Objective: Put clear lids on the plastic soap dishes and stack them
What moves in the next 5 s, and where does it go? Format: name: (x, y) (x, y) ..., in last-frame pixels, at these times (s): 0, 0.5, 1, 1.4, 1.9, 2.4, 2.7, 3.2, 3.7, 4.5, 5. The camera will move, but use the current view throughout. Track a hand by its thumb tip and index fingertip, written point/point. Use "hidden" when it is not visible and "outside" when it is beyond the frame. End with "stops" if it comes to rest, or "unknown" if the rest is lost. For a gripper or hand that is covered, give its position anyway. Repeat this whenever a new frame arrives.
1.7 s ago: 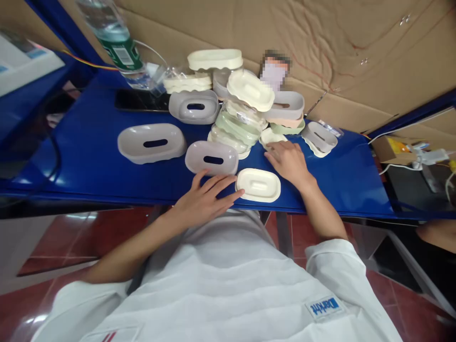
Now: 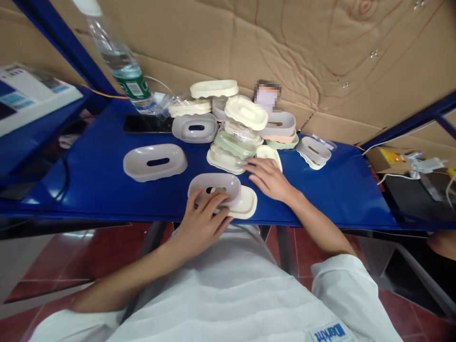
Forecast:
gray slotted soap dish: (214, 190) (221, 187) (224, 188) (223, 188) (223, 188) (223, 188) (223, 188) (223, 188) (223, 188) (224, 192) (227, 190)
cream soap dish base: (243, 202) (224, 201) (226, 202) hidden hidden hidden hidden hidden hidden hidden hidden
clear lid with sticker: hidden hidden hidden hidden hidden hidden hidden (159, 103) (143, 87) (218, 186) (222, 186)
left hand: (228, 215)/(227, 212) (215, 203)/(218, 190) (214, 204)/(217, 191) (214, 204)/(217, 193) (214, 204)/(217, 192) (213, 204)/(217, 196) (209, 200)/(211, 186) (170, 119)/(164, 93) (153, 113)/(150, 81) (220, 207)/(225, 190) (219, 204)/(220, 183)
right hand: (250, 179)/(240, 169) (236, 202)/(228, 190) (258, 170)/(253, 166) (269, 153)/(263, 149) (239, 115)/(236, 114) (233, 134)/(230, 128) (233, 138)/(230, 133) (241, 182)/(235, 182) (239, 183)/(231, 178) (244, 202)/(234, 183) (243, 199)/(235, 180)

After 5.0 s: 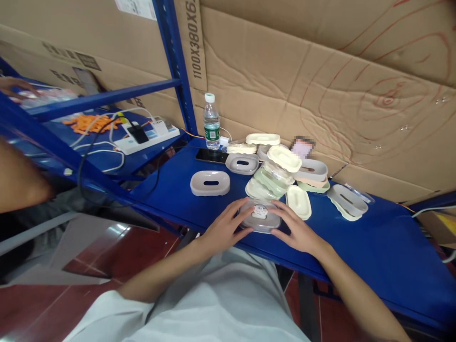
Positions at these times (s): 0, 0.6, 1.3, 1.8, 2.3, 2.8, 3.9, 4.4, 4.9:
gray slotted soap dish: (260, 218) (279, 233) (377, 240) (384, 243) stops
gray slotted soap dish: (210, 182) (210, 182) (211, 183) (245, 211) (251, 212) (258, 219) stops
cream soap dish base: (299, 201) (299, 201) (299, 201) (302, 197) (280, 225) (264, 230) hidden hidden hidden
clear lid with sticker: (260, 213) (280, 228) (378, 237) (385, 239) stops
clear lid with sticker: hidden hidden hidden hidden hidden hidden hidden (243, 165) (261, 216)
left hand: (250, 230)/(256, 210) (239, 224)/(247, 210) (222, 203)/(224, 189) (242, 229)/(251, 218) (244, 229)/(251, 219) (252, 235)/(258, 227) (238, 148)/(235, 142) (241, 173)/(246, 157) (256, 229)/(274, 224)
right hand: (272, 232)/(267, 211) (287, 254)/(289, 230) (369, 248)/(377, 233) (295, 210)/(300, 203) (278, 247)/(274, 238) (266, 245)/(263, 221) (280, 215)/(278, 213) (280, 217)/(279, 197) (270, 242)/(271, 218)

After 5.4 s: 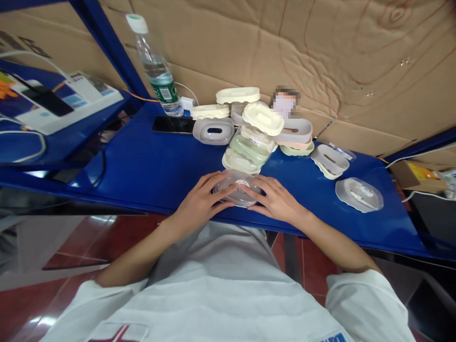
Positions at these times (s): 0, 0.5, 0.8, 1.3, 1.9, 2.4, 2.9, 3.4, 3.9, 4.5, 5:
gray slotted soap dish: (359, 196) (359, 196) (359, 196) (359, 196) (359, 196) (359, 196) (355, 200) (263, 194) (173, 184) (162, 176) (162, 176)
gray slotted soap dish: (237, 190) (237, 186) (238, 190) (238, 187) (236, 186) (235, 186) (164, 172) (149, 160) (141, 151) stops
gray slotted soap dish: (294, 130) (294, 130) (294, 130) (294, 130) (294, 130) (294, 130) (294, 130) (294, 130) (294, 130) (294, 130) (312, 131)
clear lid with sticker: (360, 192) (360, 192) (360, 192) (360, 192) (360, 192) (360, 192) (356, 196) (264, 190) (172, 180) (160, 170) (160, 170)
clear lid with sticker: (239, 185) (238, 181) (238, 184) (239, 183) (237, 182) (236, 181) (162, 166) (146, 153) (139, 144) stops
left hand: (230, 202)/(238, 186) (226, 198)/(229, 179) (226, 200)/(225, 183) (226, 198)/(228, 183) (225, 197)/(226, 184) (225, 197)/(222, 184) (154, 187)/(139, 177) (145, 172)/(128, 162) (183, 203)/(186, 188) (216, 197)/(229, 184) (223, 201)/(234, 191)
right hand: (248, 208)/(240, 186) (251, 203)/(241, 185) (252, 202)/(240, 186) (250, 209)/(240, 190) (249, 203)/(237, 186) (248, 203)/(237, 185) (360, 217)/(375, 202) (277, 216)/(278, 192) (213, 183)/(202, 158) (299, 149)/(302, 133) (315, 141)/(314, 134)

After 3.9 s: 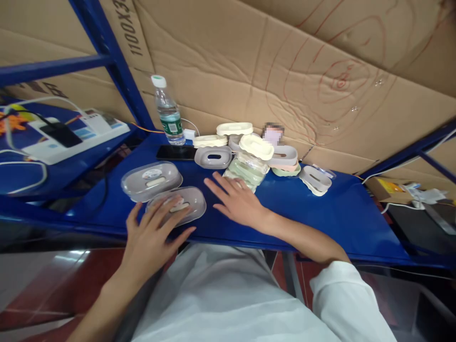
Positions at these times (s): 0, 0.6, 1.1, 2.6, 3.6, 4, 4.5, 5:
gray slotted soap dish: (178, 206) (168, 199) stops
gray slotted soap dish: (283, 155) (283, 155) (297, 155) (242, 206) (238, 211) stops
cream soap dish base: (256, 146) (256, 146) (256, 146) (256, 146) (241, 226) hidden hidden hidden
clear lid with sticker: (177, 202) (166, 194) stops
clear lid with sticker: hidden hidden hidden (252, 160) (251, 163) (251, 165) (241, 199) (237, 208)
left hand: (187, 224)/(191, 209) (218, 217)/(230, 204) (225, 220)/(235, 210) (229, 226)/(236, 217) (232, 228)/(232, 220) (229, 230)/(231, 206) (233, 229)/(222, 188) (233, 228)/(231, 194)
right hand: (215, 203)/(206, 181) (289, 170)/(290, 157) (301, 163)/(299, 157) (269, 209)/(262, 195) (260, 169)/(251, 161) (252, 170)/(247, 160) (251, 215)/(244, 203) (245, 228)/(237, 220)

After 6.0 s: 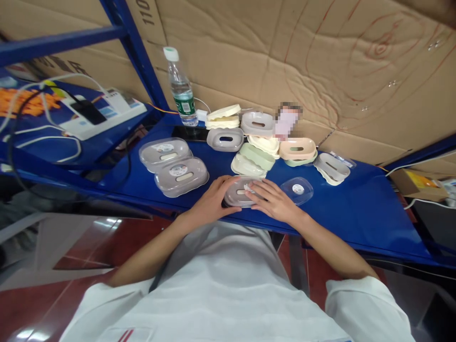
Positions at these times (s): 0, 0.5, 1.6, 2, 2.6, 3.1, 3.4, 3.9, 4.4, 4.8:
gray slotted soap dish: (182, 177) (182, 177) (120, 183) (111, 179) (130, 164) (123, 162) stops
gray slotted soap dish: (244, 192) (244, 191) (233, 189) (197, 184) (173, 176) (177, 172) (166, 171) (159, 176) stops
pink slotted soap dish: (298, 148) (298, 148) (298, 148) (298, 148) (298, 148) (298, 148) (298, 148) (298, 148) (303, 147) (230, 194)
clear lid with sticker: (180, 172) (180, 172) (114, 178) (105, 174) (125, 159) (120, 157) stops
clear lid with sticker: (246, 188) (246, 187) (233, 186) (197, 179) (172, 169) (176, 166) (166, 166) (159, 169) stops
left hand: (240, 208)/(240, 178) (241, 208)/(240, 177) (133, 192)/(115, 177) (124, 184)/(107, 171) (143, 182)/(133, 165) (188, 185)/(189, 179) (177, 187)/(175, 185) (210, 185)/(216, 178) (252, 186)/(258, 167) (218, 209)/(225, 198)
right hand: (252, 207)/(243, 194) (252, 204)/(243, 194) (235, 209)/(232, 187) (215, 188)/(196, 179) (189, 182)/(180, 164) (294, 171)/(292, 161) (303, 173)/(297, 169) (297, 163)/(292, 152) (301, 160)/(298, 154) (231, 211)/(232, 201)

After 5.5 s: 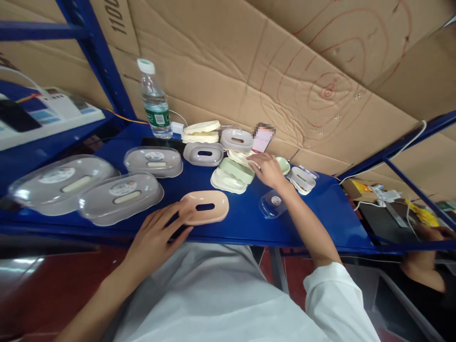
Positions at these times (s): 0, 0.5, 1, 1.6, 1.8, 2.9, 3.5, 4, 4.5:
pink slotted soap dish: (204, 207) (208, 203) (223, 207) (229, 211) (227, 213) (216, 214) (216, 213) (115, 168) (116, 170)
cream soap dish base: (242, 158) (258, 165) (228, 225) (229, 226) hidden hidden hidden hidden hidden
clear lid with sticker: (274, 203) (274, 203) (274, 203) (274, 203) (274, 202) (217, 210) (217, 208) (111, 159) (112, 161)
left hand: (187, 226)/(197, 209) (189, 220)/(197, 209) (204, 226)/(212, 215) (214, 230)/(221, 221) (213, 230)/(217, 221) (212, 232)/(207, 195) (212, 231)/(211, 201) (125, 183)/(89, 154) (120, 190)/(71, 154)
right hand: (249, 163)/(246, 160) (273, 172)/(269, 171) (248, 225)/(243, 223) (246, 227)/(239, 215) (271, 216)/(270, 199) (223, 227)/(210, 215) (227, 227)/(222, 199) (226, 224)/(216, 205) (237, 199)/(235, 180)

